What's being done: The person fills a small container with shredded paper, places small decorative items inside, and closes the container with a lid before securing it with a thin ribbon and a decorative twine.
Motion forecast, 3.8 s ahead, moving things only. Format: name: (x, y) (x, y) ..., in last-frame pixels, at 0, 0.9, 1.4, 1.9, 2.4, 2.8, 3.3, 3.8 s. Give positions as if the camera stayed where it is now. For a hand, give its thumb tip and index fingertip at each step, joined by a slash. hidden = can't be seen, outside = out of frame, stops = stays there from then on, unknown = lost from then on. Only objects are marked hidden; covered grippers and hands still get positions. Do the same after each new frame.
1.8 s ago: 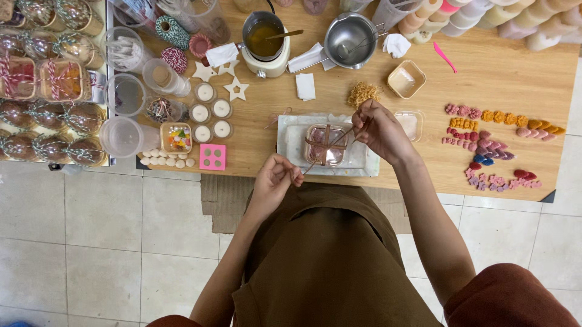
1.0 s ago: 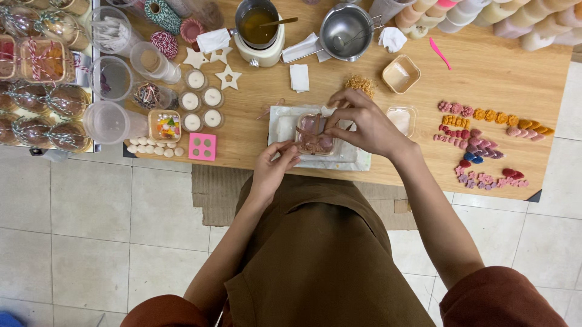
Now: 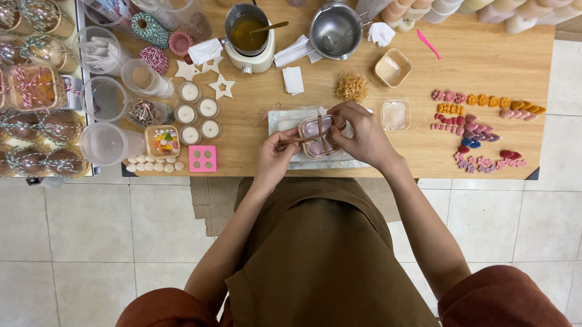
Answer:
thin brown ribbon: (320, 135) (322, 132) (326, 125) (328, 127) (331, 129) (328, 124) (332, 128) (335, 128)
left hand: (296, 142)/(294, 144) (308, 143)/(295, 134) (316, 147)/(314, 146) (325, 130)/(328, 131) (323, 133)/(329, 124) (324, 126)/(324, 119) (331, 136)/(331, 126) (330, 137)/(334, 131)
right hand: (334, 130)/(338, 125) (335, 128)/(334, 111) (337, 126)/(337, 111) (337, 128)/(339, 117) (343, 132)/(345, 131) (343, 131)/(336, 122) (340, 131)/(338, 124) (343, 123)/(334, 119)

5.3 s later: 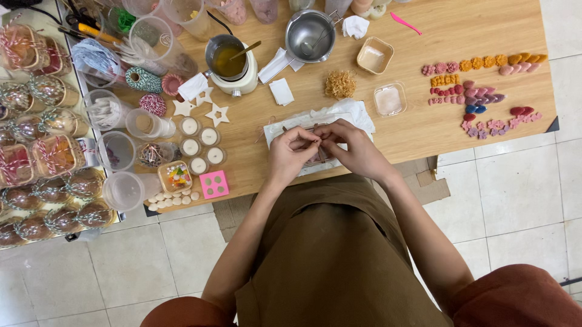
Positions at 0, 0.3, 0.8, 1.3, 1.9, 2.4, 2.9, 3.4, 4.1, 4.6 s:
small lidded container with pink decorations: (318, 152) (318, 152) (318, 152) (318, 152) (318, 152) (318, 152) (318, 152) (318, 152) (313, 155) (177, 177)
thin brown ribbon: (320, 142) (321, 143) (321, 136) (319, 139) (318, 144) (317, 143) (315, 141) (316, 144) (316, 154) (181, 171)
left hand: (316, 144)/(315, 140) (316, 146)/(316, 141) (315, 141)/(315, 136) (315, 145)/(315, 140) (302, 155)/(301, 155) (298, 156)/(293, 133) (288, 140)/(284, 130) (294, 152)/(293, 117) (316, 178)/(303, 134) (205, 194)/(152, 159)
right hand: (325, 144)/(318, 136) (326, 145)/(322, 137) (328, 133)/(325, 131) (325, 139)/(327, 135) (339, 140)/(344, 140) (339, 139)/(341, 134) (340, 135)/(339, 127) (326, 109)/(327, 98) (335, 125)/(331, 118) (248, 114)/(240, 108)

